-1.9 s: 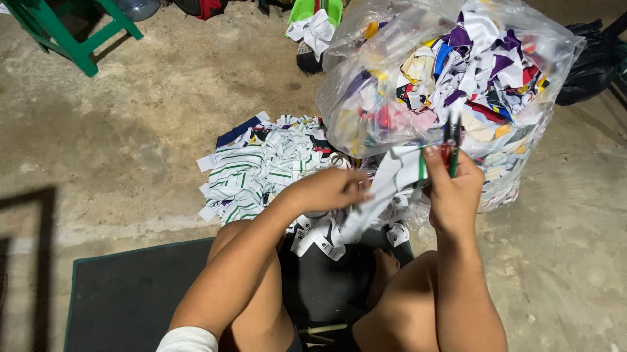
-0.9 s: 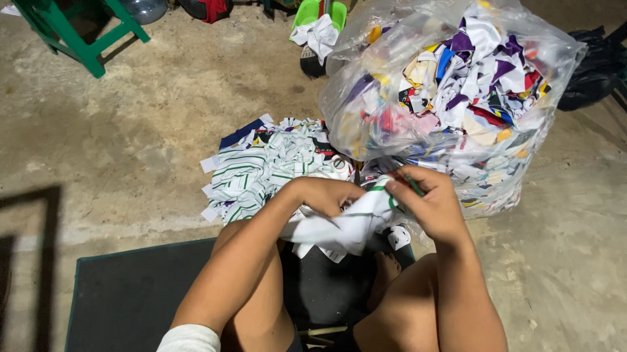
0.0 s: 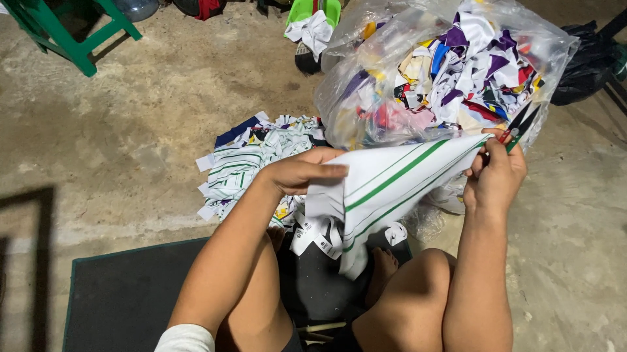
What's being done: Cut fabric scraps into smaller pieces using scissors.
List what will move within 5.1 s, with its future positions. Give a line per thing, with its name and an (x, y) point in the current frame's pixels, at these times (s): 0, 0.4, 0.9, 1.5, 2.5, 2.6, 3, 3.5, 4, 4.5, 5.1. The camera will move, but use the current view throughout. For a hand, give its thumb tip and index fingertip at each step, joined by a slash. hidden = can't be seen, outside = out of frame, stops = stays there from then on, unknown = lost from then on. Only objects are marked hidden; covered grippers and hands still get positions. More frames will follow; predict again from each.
white fabric scrap with green stripes: (387, 184) (358, 170) (349, 148) (370, 166) (371, 166) (365, 161) (325, 131) (334, 136) stops
red and green thread snips: (516, 129) (439, 150) (403, 154) (446, 147) (456, 147) (456, 148) (370, 180) (375, 177) stops
left hand: (345, 175)/(366, 167) (344, 136)/(345, 120) (323, 117)/(331, 105) (349, 137)/(354, 146) (368, 157)/(364, 142) (365, 155)/(358, 138) (353, 144)/(334, 119) (358, 149)/(338, 127) stops
right hand: (490, 139)/(489, 135) (422, 140)/(412, 141) (375, 168)/(377, 170) (405, 154)/(419, 156) (417, 154)/(427, 142) (425, 152)/(426, 144) (385, 183)/(361, 198) (384, 181)/(368, 197) (384, 179)/(371, 198) (383, 178)/(376, 203) (388, 179)/(371, 200)

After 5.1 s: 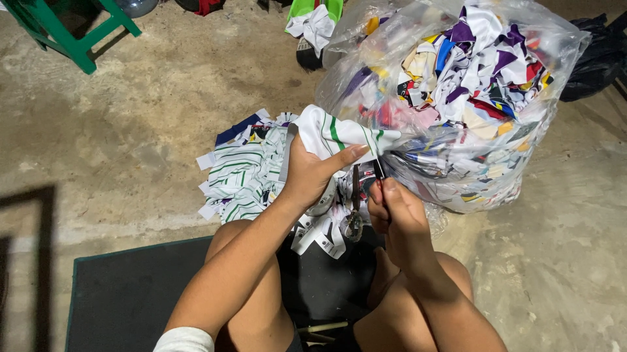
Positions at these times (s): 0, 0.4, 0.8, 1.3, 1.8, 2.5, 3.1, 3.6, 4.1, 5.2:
white fabric scrap with green stripes: (338, 135) (330, 127) (338, 136) (339, 141) (337, 136) (389, 164) (378, 157) (383, 155) (385, 149) (376, 155)
red and green thread snips: (380, 176) (382, 180) (385, 175) (386, 177) (395, 181) (456, 152) (446, 155) (444, 150) (450, 150) (443, 151)
left hand: (365, 150)/(342, 129) (357, 146)/(335, 125) (368, 155)/(346, 135) (371, 156)/(349, 140) (365, 152)/(339, 128) (387, 158)/(395, 171) (382, 157)/(384, 155) (379, 145)/(385, 149) (379, 144)/(387, 139) (366, 134)/(373, 148)
right hand: (391, 179)/(375, 200) (395, 176)/(363, 185) (397, 175)/(372, 191) (396, 175)/(375, 193) (410, 170)/(379, 186) (418, 153)/(423, 171) (412, 157)/(416, 171) (408, 151)/(408, 166) (418, 146)/(416, 158) (408, 151)/(406, 162)

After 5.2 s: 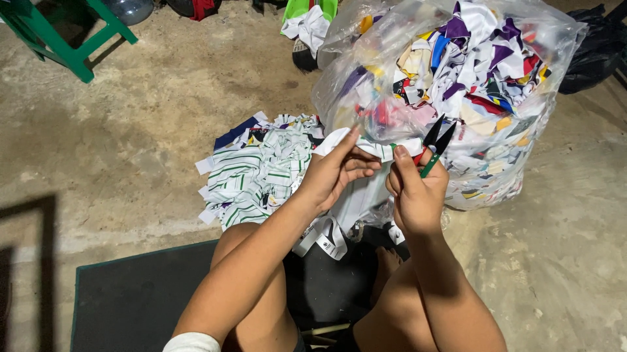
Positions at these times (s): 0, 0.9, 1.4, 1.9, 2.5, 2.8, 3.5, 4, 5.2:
white fabric scrap with green stripes: (367, 153) (366, 145) (358, 141) (354, 143) (315, 127) (322, 135) (327, 137) (328, 138) (334, 145)
red and green thread snips: (434, 147) (433, 146) (429, 144) (430, 146) (368, 165) (369, 164) (371, 162) (376, 166) (377, 163)
left hand: (357, 132)/(364, 146) (357, 141)/(361, 139) (358, 137)/(359, 135) (374, 152)/(370, 140) (344, 129)/(337, 119) (355, 135)/(351, 134) (363, 136)/(354, 144) (366, 141)/(355, 150) (378, 148)/(366, 164)
right hand: (399, 147)/(397, 158) (398, 145)/(398, 159) (397, 145)/(393, 156) (397, 148)/(394, 157) (379, 167)/(354, 164) (378, 168)/(358, 162) (380, 166)/(360, 164) (384, 164)/(361, 163) (382, 167)/(365, 162)

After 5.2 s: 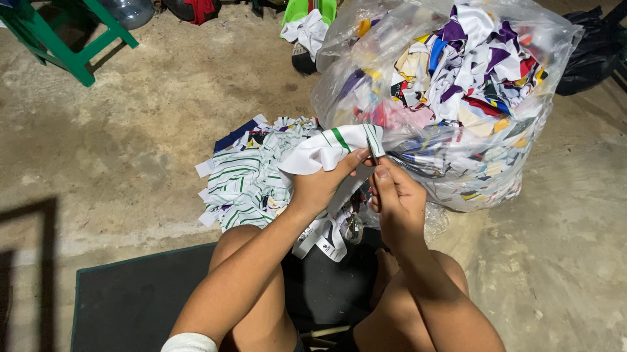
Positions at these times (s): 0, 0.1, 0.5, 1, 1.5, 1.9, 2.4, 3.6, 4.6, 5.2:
white fabric scrap with green stripes: (334, 147) (335, 147) (336, 145) (338, 145) (336, 146) (333, 144) (336, 145) (327, 141) (347, 151) (350, 150)
red and green thread snips: (377, 164) (377, 165) (380, 167) (380, 165) (379, 166) (378, 165) (381, 166) (382, 172) (389, 169) (392, 170)
left hand: (378, 150)/(366, 165) (378, 150)/(367, 164) (370, 152)/(365, 160) (374, 150)/(364, 162) (371, 148)/(364, 156) (371, 145)/(362, 158) (373, 145)/(363, 158) (364, 147)/(353, 158) (386, 160)/(371, 174) (381, 163)/(372, 171)
right hand: (382, 168)/(365, 163) (384, 168)/(366, 163) (388, 166)/(365, 166) (387, 167)/(368, 165) (387, 168)/(366, 166) (386, 168)/(366, 169) (388, 167)/(366, 168) (390, 170)/(366, 172) (399, 167)/(377, 176) (401, 168)/(379, 177)

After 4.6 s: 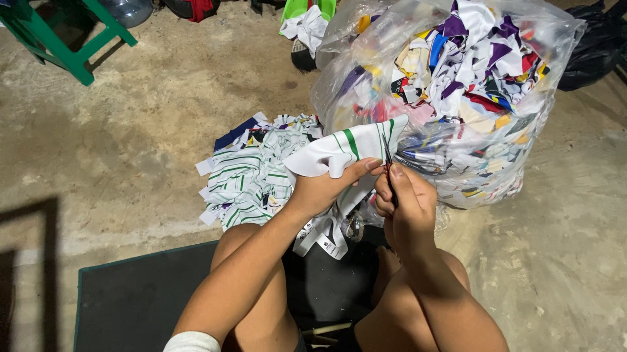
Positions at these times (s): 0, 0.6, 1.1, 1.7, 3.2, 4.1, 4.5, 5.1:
white fabric scrap with green stripes: (346, 149) (349, 148) (353, 151) (353, 151) (357, 152) (340, 151) (337, 187) (389, 176)
red and green thread snips: (389, 166) (392, 168) (394, 168) (395, 168) (397, 169) (439, 151) (388, 174) (466, 129)
left hand: (385, 157)/(370, 171) (380, 161)/(371, 169) (385, 166)/(374, 175) (382, 166)/(372, 173) (392, 167)/(374, 182) (348, 148)/(350, 134) (337, 168)/(344, 175) (378, 192)/(375, 166)
right hand: (398, 165)/(376, 174) (401, 166)/(379, 174) (403, 166)/(386, 183) (403, 167)/(383, 178) (405, 168)/(384, 179) (431, 161)/(411, 156) (368, 182)/(364, 145) (437, 121)/(443, 130)

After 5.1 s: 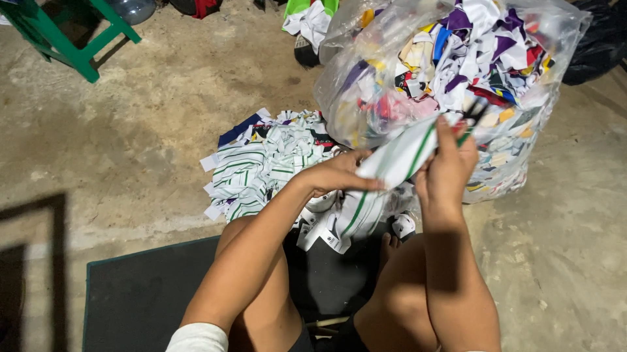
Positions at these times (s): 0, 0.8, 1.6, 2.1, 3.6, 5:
white fabric scrap with green stripes: (390, 171) (364, 148) (326, 159) (342, 160) (323, 151) (338, 149)
red and green thread snips: (468, 122) (407, 132) (357, 145) (388, 129) (360, 166) (367, 166)
left hand: (379, 186)/(376, 161) (328, 117)/(340, 120) (326, 121)/(321, 125) (336, 132)/(310, 91) (334, 146)/(314, 97) (351, 153)/(330, 103)
right hand: (438, 115)/(444, 124) (384, 130)/(387, 133) (340, 154)/(341, 145) (373, 137)/(369, 124) (368, 161)/(349, 157) (373, 161)/(354, 148)

